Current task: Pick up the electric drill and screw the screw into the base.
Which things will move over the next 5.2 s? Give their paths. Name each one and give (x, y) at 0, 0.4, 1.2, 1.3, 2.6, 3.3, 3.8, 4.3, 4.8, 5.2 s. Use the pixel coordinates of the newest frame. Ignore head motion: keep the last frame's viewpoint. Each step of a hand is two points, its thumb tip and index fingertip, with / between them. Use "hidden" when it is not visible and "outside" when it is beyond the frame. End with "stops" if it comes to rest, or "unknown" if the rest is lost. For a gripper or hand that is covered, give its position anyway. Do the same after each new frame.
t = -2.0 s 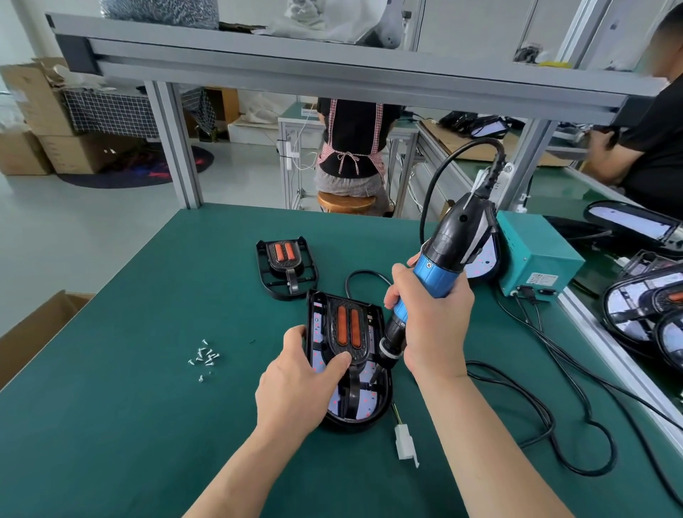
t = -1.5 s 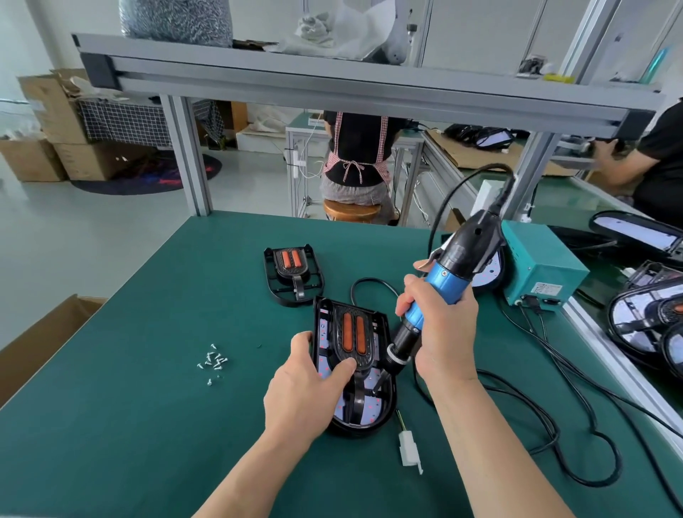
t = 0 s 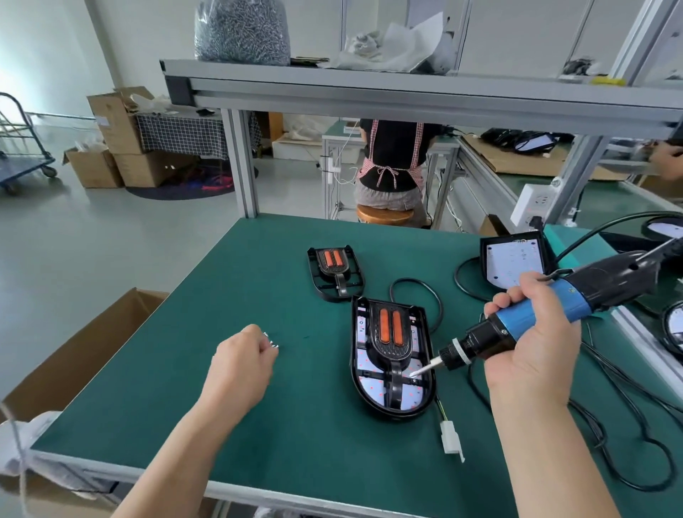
blue and black electric screwdriver: (544, 310) (541, 298) (546, 297) (544, 297) (455, 265) (418, 267) (411, 272) (496, 254) (510, 292) (519, 298)
small silver screw: (266, 336) (365, 349) (393, 361) (393, 362) (377, 362) hidden hidden hidden hidden hidden
left hand: (262, 345)/(262, 352) (363, 345)/(365, 355) (392, 372)/(395, 363) (391, 370)/(393, 361) (384, 321)/(342, 337) (373, 332)/(344, 340) (371, 333)/(345, 341) (345, 308)/(335, 342) (251, 349)/(255, 348) (248, 340)/(254, 347)
right hand: (516, 279)/(527, 278) (518, 260)/(530, 265) (521, 259)/(536, 264) (520, 260)/(535, 265) (420, 253)/(436, 250) (383, 260)/(395, 254) (378, 268)/(388, 262) (453, 232)/(468, 222) (484, 262)/(500, 261) (494, 266)/(509, 268)

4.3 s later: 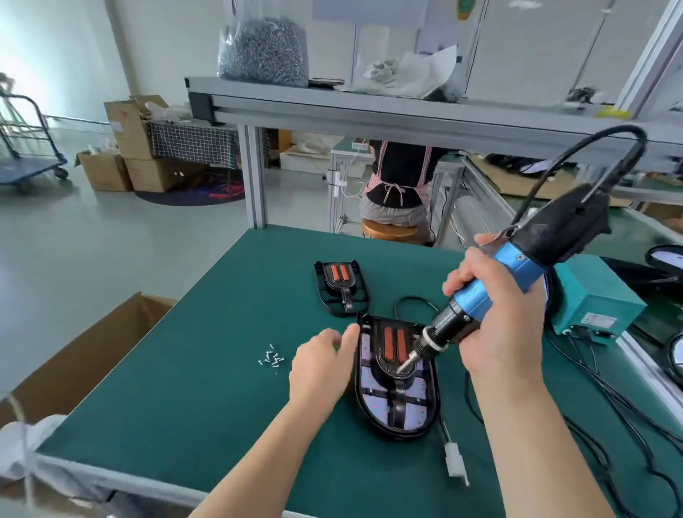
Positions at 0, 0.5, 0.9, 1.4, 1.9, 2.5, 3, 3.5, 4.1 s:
blue and black electric screwdriver: (504, 278) (516, 315) (525, 321) (523, 313) (522, 308) (520, 307) (515, 311) (509, 309) (504, 315)
left hand: (350, 323)/(339, 357) (255, 359)/(259, 359) (252, 350)/(258, 357) (341, 346)/(354, 344) (383, 366)/(388, 359) (382, 358)/(384, 352) (384, 363)/(387, 357) (376, 357)/(380, 355) (374, 357)/(377, 354)
right hand: (463, 254)/(477, 245) (491, 284)/(507, 283) (500, 289)/(516, 291) (499, 281)/(513, 283) (501, 276)/(511, 280) (499, 274)/(510, 278) (494, 278)/(505, 284) (488, 276)/(500, 282) (486, 282)/(496, 293)

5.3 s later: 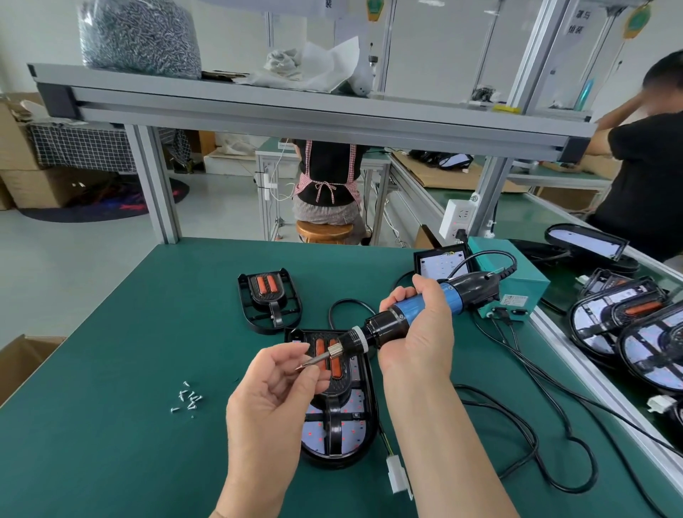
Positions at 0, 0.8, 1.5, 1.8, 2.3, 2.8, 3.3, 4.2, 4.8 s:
blue and black electric screwdriver: (425, 307) (428, 283) (382, 249) (356, 249) (337, 244) (333, 246) (341, 250) (447, 288) (431, 339)
small silver screw: (299, 367) (310, 344) (306, 334) (298, 342) (297, 340) (297, 339) hidden hidden hidden
left hand: (311, 369)/(311, 351) (321, 376)/(262, 336) (329, 355)/(310, 356) (325, 357)/(306, 354) (325, 354)/(304, 350) (328, 352)/(292, 331) (328, 351)/(296, 334) (324, 357)/(308, 341) (323, 350)/(306, 339)
right hand: (403, 277)/(412, 282) (406, 255)/(415, 260) (360, 235)/(373, 237) (333, 237)/(347, 237) (312, 236)/(325, 235) (306, 240)/(319, 238) (315, 244)/(330, 241) (423, 263)/(431, 270) (409, 343)/(429, 337)

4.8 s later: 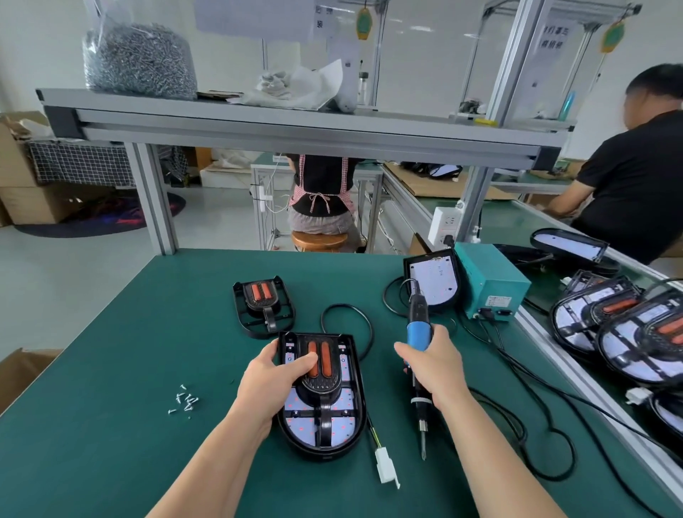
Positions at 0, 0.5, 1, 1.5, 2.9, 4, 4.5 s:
assembled black lamp with orange strips: (321, 391) (320, 392) (321, 392) (316, 388) (321, 398) (343, 387) (454, 368)
left hand: (315, 351)/(299, 342) (316, 353)/(302, 341) (314, 352)/(304, 343) (307, 352)/(301, 343) (287, 348)/(298, 350) (285, 370)/(294, 371) (293, 368)/(299, 372)
right hand: (398, 345)/(417, 338) (368, 369)/(369, 342) (363, 383)/(367, 380) (377, 395)/(372, 387) (341, 352)/(334, 362) (370, 336)/(363, 341) (487, 316)/(476, 308)

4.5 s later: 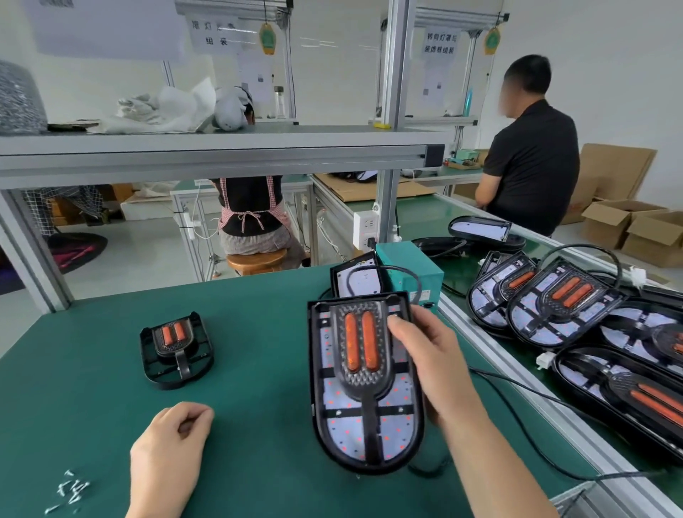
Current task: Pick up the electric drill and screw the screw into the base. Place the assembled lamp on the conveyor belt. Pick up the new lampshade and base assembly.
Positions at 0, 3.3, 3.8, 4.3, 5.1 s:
assembled black lamp with orange strips: (365, 379) (637, 328) (634, 329) (597, 323) (597, 323)
right hand: (388, 319)/(377, 313) outside (648, 322)/outside (541, 310)/(570, 286) (374, 289)/(367, 297)

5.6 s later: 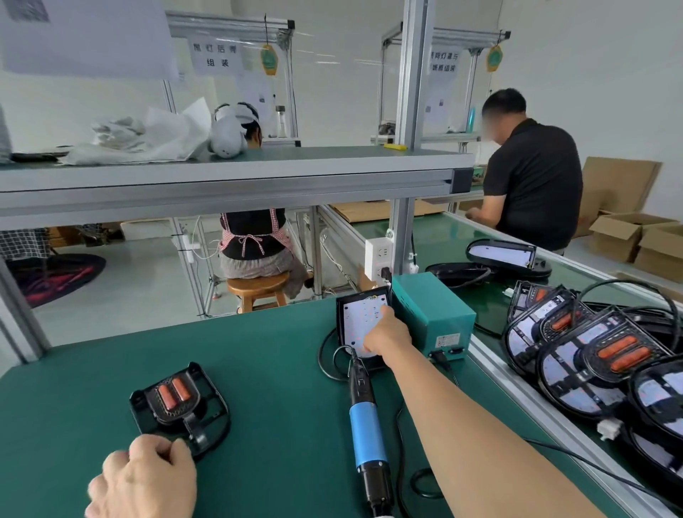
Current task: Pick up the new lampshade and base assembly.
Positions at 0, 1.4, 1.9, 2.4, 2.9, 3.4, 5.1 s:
black lampshade frame with orange strips: (179, 411) (153, 412) (156, 409) (137, 407) (183, 432) (268, 510) hidden
black lamp base with white LED board: (364, 324) (315, 380) (367, 330) (274, 489) (264, 509) (271, 512) (256, 507)
left hand: (179, 443)/(170, 450) (132, 478)/(133, 456) (132, 473)/(126, 450) (125, 481)/(137, 470) (122, 510)/(119, 461) outside/(205, 502) unknown
right hand: (372, 341)/(387, 305) (301, 421)/(328, 366) (356, 356)/(356, 347) outside/(283, 481) outside/(297, 455) (294, 502)/(317, 434) unknown

